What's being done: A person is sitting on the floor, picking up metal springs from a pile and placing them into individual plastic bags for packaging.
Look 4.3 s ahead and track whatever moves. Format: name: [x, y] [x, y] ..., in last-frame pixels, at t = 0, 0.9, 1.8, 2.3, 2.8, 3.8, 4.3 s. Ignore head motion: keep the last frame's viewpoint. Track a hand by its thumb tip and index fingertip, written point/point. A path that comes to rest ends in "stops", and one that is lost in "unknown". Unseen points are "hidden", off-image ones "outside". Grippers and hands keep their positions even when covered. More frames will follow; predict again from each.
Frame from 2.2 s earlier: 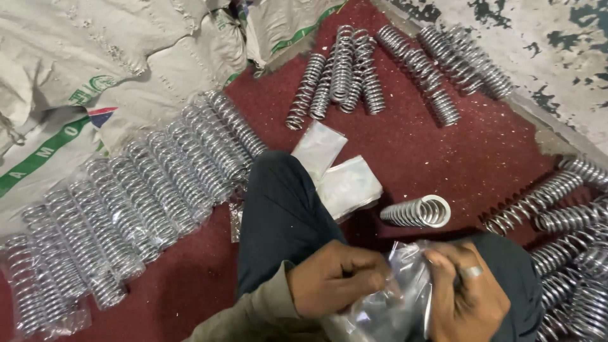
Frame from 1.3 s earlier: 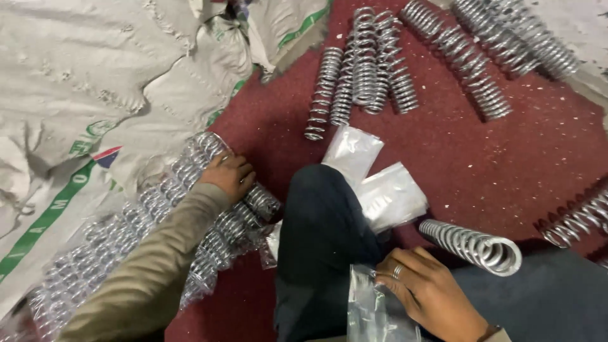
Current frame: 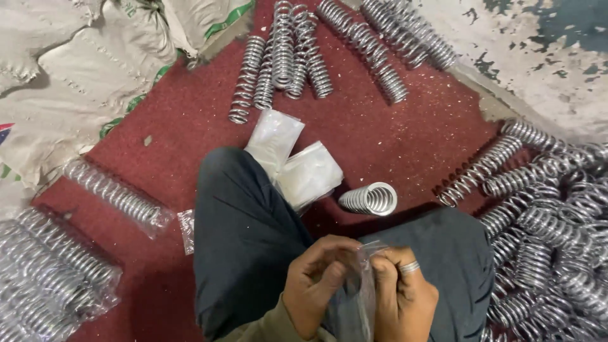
chrome coil spring: [369, 199] [369, 199] [362, 198] [345, 184] [215, 149] hidden hidden
chrome coil spring: [312, 53] [312, 53] [312, 53] [312, 53] [312, 53] [352, 33] [368, 183]
clear plastic bag: [353, 294] [349, 281] [360, 205] [345, 184] [214, 149] hidden hidden
clear plastic bag: hidden hidden [341, 297] [341, 297] [341, 297] [341, 297] [360, 294]
left hand: [343, 261]/[357, 248] [346, 214]/[345, 235] [337, 198]/[338, 179] [350, 205]/[343, 189] [227, 186]/[227, 179] [282, 198]/[277, 188] [358, 279]/[341, 267]
right hand: [382, 256]/[375, 268] [377, 244]/[372, 252] [364, 201]/[370, 188] [343, 233]/[358, 195] [326, 266]/[315, 259] [350, 51]/[345, 55] [338, 194]/[346, 179]

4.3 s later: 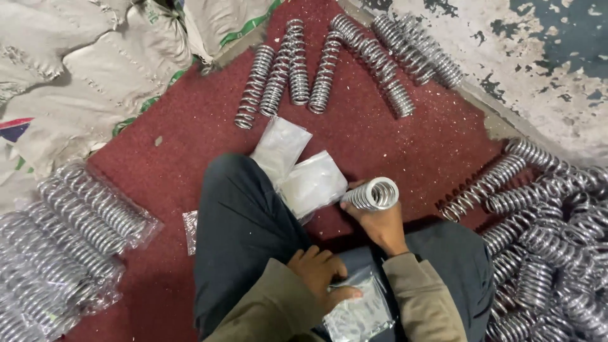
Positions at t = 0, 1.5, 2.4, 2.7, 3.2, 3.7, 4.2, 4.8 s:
chrome coil spring: [371, 196] [377, 195] [377, 195] [370, 195] [379, 189] [359, 194] [372, 228] [362, 257]
clear plastic bag: [359, 306] [357, 313] [364, 245] [333, 236] [383, 175] [358, 189] [372, 224] [365, 254]
left hand: [358, 290]/[341, 277] [305, 244]/[328, 242] [363, 187]/[361, 195] [347, 187]/[346, 192] [343, 204]/[356, 180] [361, 247]/[347, 201] [375, 214]/[383, 211] [320, 228]/[330, 226]
right hand: [341, 204]/[350, 190] [410, 262]/[392, 266] [403, 194]/[400, 198] [382, 186]/[373, 190] [380, 214]/[381, 208] [361, 232]/[365, 204] [386, 232]/[384, 224] [394, 251]/[391, 250]

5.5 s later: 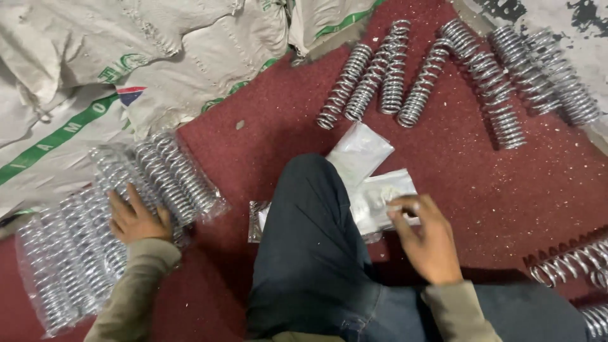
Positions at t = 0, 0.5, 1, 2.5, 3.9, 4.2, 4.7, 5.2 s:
chrome coil spring: [344, 85] [345, 79] [463, 245] [476, 270] [476, 270] [456, 235] [445, 260] [441, 240]
clear plastic bag: hidden hidden [357, 157] outside [415, 300] [432, 215] [380, 243] [454, 233]
left hand: [162, 209]/[128, 187] [329, 164]/[327, 157] [341, 137]/[339, 133] outside [460, 226]/[448, 237] [407, 216]/[404, 226] [425, 240]/[416, 237] [392, 221]/[390, 224]
right hand: [392, 215]/[390, 208] [306, 115]/[321, 105] [465, 226]/[473, 248] [550, 313]/[531, 300] [488, 247]/[479, 250] [469, 237]/[457, 232] [455, 243]/[445, 242] [439, 237]/[456, 228]

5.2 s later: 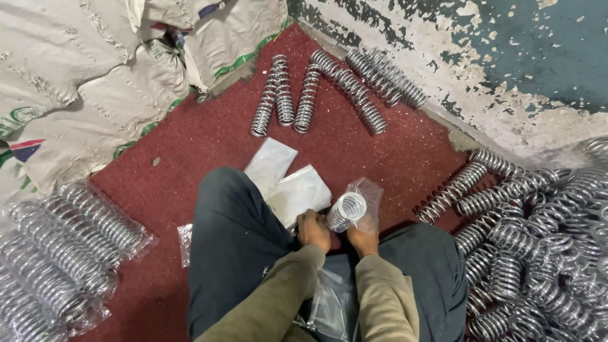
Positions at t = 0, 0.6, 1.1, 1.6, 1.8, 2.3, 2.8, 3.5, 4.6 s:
chrome coil spring: [346, 211] [345, 213] [336, 220] [319, 176] [229, 172] [107, 196] [118, 203] stops
chrome coil spring: [307, 99] [307, 99] [307, 99] [307, 99] [307, 99] [307, 99] [331, 120] [330, 202] [331, 222]
clear plastic bag: [357, 204] [354, 207] [338, 221] [322, 167] [230, 166] [108, 197] [118, 203] stops
clear plastic bag: [328, 304] [328, 304] [328, 304] [328, 304] [328, 304] [328, 304] [323, 272] [280, 238] [289, 323]
left hand: [311, 212]/[312, 215] [321, 216]/[316, 218] [316, 227]/[315, 220] [323, 203]/[316, 195] [235, 193]/[237, 191] [151, 219]/[140, 208] [288, 234]/[291, 235] [263, 219]/[241, 240] [324, 233]/[345, 222]
right hand: [347, 211]/[361, 202] [341, 229]/[356, 192] [393, 205]/[388, 198] [322, 249]/[328, 213] [302, 255]/[302, 221] [309, 140]/[320, 134] [352, 142]/[344, 144] [314, 219]/[338, 183] [315, 312]/[312, 326]

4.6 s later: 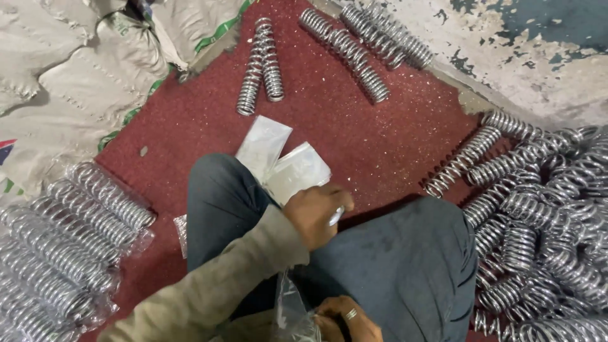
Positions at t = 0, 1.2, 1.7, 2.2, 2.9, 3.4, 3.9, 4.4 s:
chrome coil spring: [333, 213] [374, 193] [374, 193] [369, 195] [348, 196] [345, 265] [240, 227] [56, 225]
clear plastic bag: [296, 312] [334, 275] [360, 230] [366, 193] [351, 190] [361, 260] [269, 225] [63, 243]
left hand: [326, 224]/[347, 211] [348, 231]/[350, 254] [372, 170]/[375, 177] [345, 190]/[345, 195] [357, 228]/[339, 196] [379, 270]/[373, 270] [245, 235]/[247, 218] [121, 233]/[93, 214]
right hand: [318, 310]/[316, 323] [377, 257]/[377, 265] [399, 179]/[389, 183] [366, 193]/[367, 188] [348, 238]/[359, 202] [363, 269]/[378, 251] [265, 274]/[255, 237] [268, 95]/[290, 89]

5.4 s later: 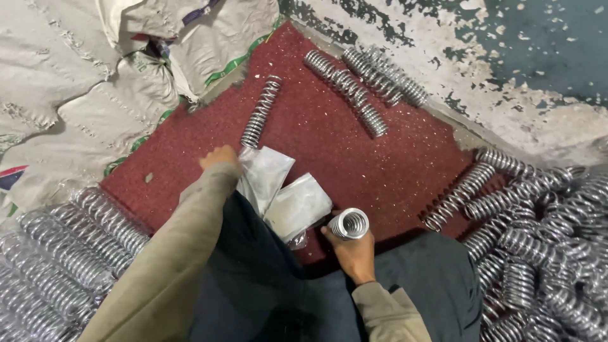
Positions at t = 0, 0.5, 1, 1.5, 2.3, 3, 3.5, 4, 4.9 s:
chrome coil spring: [349, 224] [346, 225] [346, 225] [346, 225] [359, 233] [354, 228] [357, 225] [357, 240] [310, 217]
clear plastic bag: [253, 176] [300, 224] [359, 317] [368, 254] [357, 245] [344, 228] [353, 231] [351, 236] [337, 200]
left hand: [241, 160]/[230, 153] [306, 216]/[285, 195] [349, 286]/[350, 294] [341, 206]/[344, 216] [330, 207]/[331, 224] [326, 216]/[324, 219] [328, 222]/[324, 224] [327, 225]/[323, 227] [336, 228]/[327, 214]
right hand: [322, 229]/[334, 216] [327, 188]/[326, 182] [380, 267]/[376, 278] [372, 214]/[368, 218] [365, 248]/[376, 230] [364, 229]/[368, 225] [360, 226]/[369, 224] [355, 246]/[366, 210] [319, 273]/[340, 228]

